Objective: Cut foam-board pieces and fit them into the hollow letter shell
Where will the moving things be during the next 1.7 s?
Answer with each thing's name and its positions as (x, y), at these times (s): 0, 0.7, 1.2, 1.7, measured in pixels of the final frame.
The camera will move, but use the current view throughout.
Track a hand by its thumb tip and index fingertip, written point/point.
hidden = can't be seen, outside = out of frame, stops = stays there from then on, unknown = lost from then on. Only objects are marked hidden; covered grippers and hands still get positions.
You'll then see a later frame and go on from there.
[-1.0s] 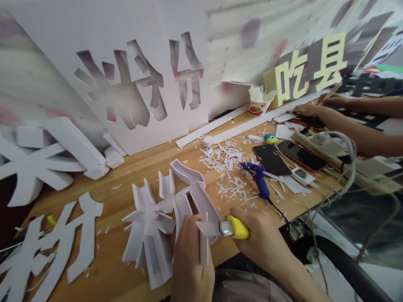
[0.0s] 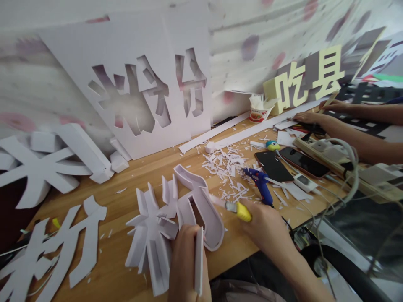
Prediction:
yellow utility knife: (237, 209) (250, 208) (246, 209) (245, 191)
small white foam-board piece: (199, 260) (205, 248) (219, 241) (167, 226)
left hand: (196, 236)/(206, 243) (228, 255)/(232, 264) (219, 262)/(202, 223) (163, 241)/(163, 224)
right hand: (243, 218)/(242, 220) (223, 209)/(223, 219) (221, 213)/(230, 227) (224, 195)/(235, 207)

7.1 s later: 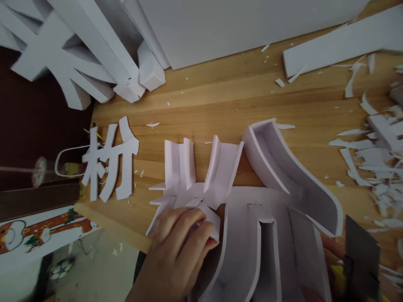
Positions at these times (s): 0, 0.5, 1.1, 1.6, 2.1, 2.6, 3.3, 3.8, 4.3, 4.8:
small white foam-board piece: (207, 223) (205, 232) hidden hidden hidden hidden hidden hidden hidden hidden
left hand: (207, 234)/(213, 230) (188, 245)/(206, 239) unknown

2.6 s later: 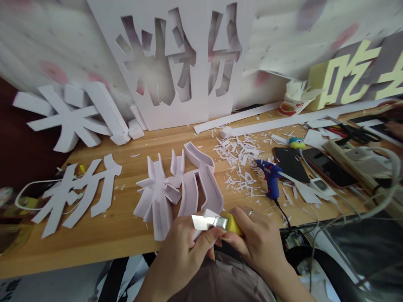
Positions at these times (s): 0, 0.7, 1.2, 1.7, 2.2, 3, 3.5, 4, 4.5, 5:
yellow utility knife: (227, 223) (252, 206) (250, 207) (244, 202) (236, 202) (226, 200) (228, 204) (226, 206) (239, 205) (241, 191)
small white foam-board piece: (210, 216) (240, 196) (240, 197) (229, 196) (215, 197) (194, 201) (198, 206) (199, 206) (211, 205) (220, 188)
left hand: (221, 226)/(220, 246) (254, 208)/(249, 215) (249, 207)/(242, 213) (235, 199)/(232, 203) (229, 202)/(222, 201) (215, 201)/(207, 193) (215, 205)/(211, 203) (215, 205)/(216, 198) (224, 203)/(227, 200) (234, 185)/(225, 183)
right hand: (221, 239)/(233, 230) (253, 215)/(254, 213) (254, 217)/(249, 210) (243, 212)/(245, 206) (235, 213)/(241, 203) (221, 214)/(231, 201) (224, 217)/(233, 205) (225, 218)/(229, 209) (242, 221)/(241, 211) (242, 193)/(240, 197)

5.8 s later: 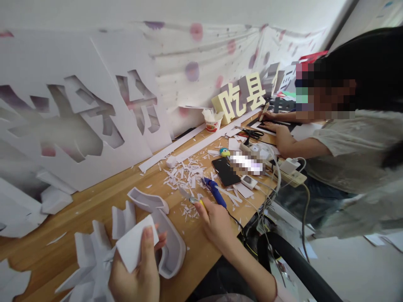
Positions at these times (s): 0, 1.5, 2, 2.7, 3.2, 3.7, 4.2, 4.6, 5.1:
yellow utility knife: (198, 203) (184, 235) (181, 230) (171, 246) (172, 251) (174, 245) (176, 240) (171, 242) (177, 236)
small white foam-board piece: (137, 243) (147, 258) (145, 251) (146, 257) (149, 261) (147, 260) (147, 258) (139, 260) (143, 275)
left hand: (151, 224)/(149, 225) (169, 240)/(166, 253) (164, 241)/(164, 261) (158, 261)/(165, 258) (169, 267)/(160, 287) (167, 258)/(162, 288) (170, 252)/(164, 289) (164, 253)/(156, 288) (168, 287)/(161, 291)
right hand: (195, 201)/(200, 215) (177, 243)/(192, 235) (176, 228)/(190, 229) (162, 256)/(182, 248) (162, 264)/(183, 250) (164, 257)/(186, 239) (167, 252)/(188, 233) (160, 253)/(184, 234) (170, 241)/(191, 234)

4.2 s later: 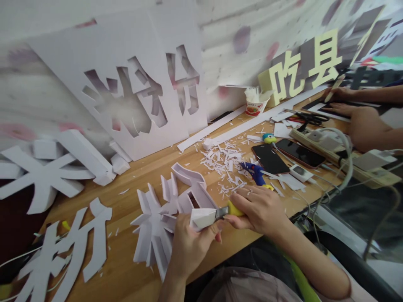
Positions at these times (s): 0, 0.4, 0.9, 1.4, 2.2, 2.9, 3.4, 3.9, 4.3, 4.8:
yellow utility knife: (228, 210) (224, 210) (231, 206) (221, 219) (221, 200) (220, 219) (221, 213) (221, 208) (221, 203) (226, 199)
small white foam-board piece: (202, 217) (197, 217) (201, 229) (193, 221) (197, 232) (193, 222) (194, 216) (195, 211) (195, 208) (200, 206)
left hand: (224, 218)/(218, 244) (220, 217)/(212, 241) (225, 243)/(214, 245) (219, 240)/(203, 256) (220, 240)/(203, 264) (220, 236)/(205, 254) (219, 221)/(206, 251) (219, 213)/(213, 242) (217, 206)/(214, 235) (221, 199)/(221, 228)
right hand: (223, 216)/(236, 207) (219, 215)/(233, 207) (230, 208)/(241, 209) (215, 226)/(233, 219) (215, 207)/(234, 204) (215, 229)/(234, 218) (216, 218)/(232, 211) (219, 212)/(229, 206) (220, 205)/(232, 208) (222, 201)/(234, 201)

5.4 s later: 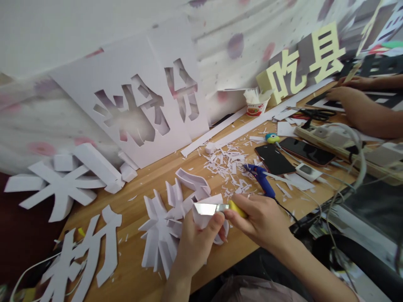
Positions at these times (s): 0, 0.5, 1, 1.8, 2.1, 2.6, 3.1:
yellow utility knife: (229, 207) (228, 209) (229, 194) (221, 218) (220, 227) (236, 192) (211, 215)
small white foam-board piece: (208, 211) (202, 214) (187, 214) (189, 230) (186, 239) (163, 217) (181, 221)
left hand: (220, 208)/(224, 212) (220, 209)/(220, 231) (200, 204)/(207, 211) (214, 224)/(209, 235) (213, 234)/(201, 244) (190, 213)/(185, 226) (197, 218)/(198, 218)
right hand: (224, 209)/(241, 217) (222, 209)/(238, 214) (224, 195)/(240, 212) (213, 221)/(230, 222) (213, 234)/(229, 226) (233, 189)/(245, 207) (205, 216)/(223, 222)

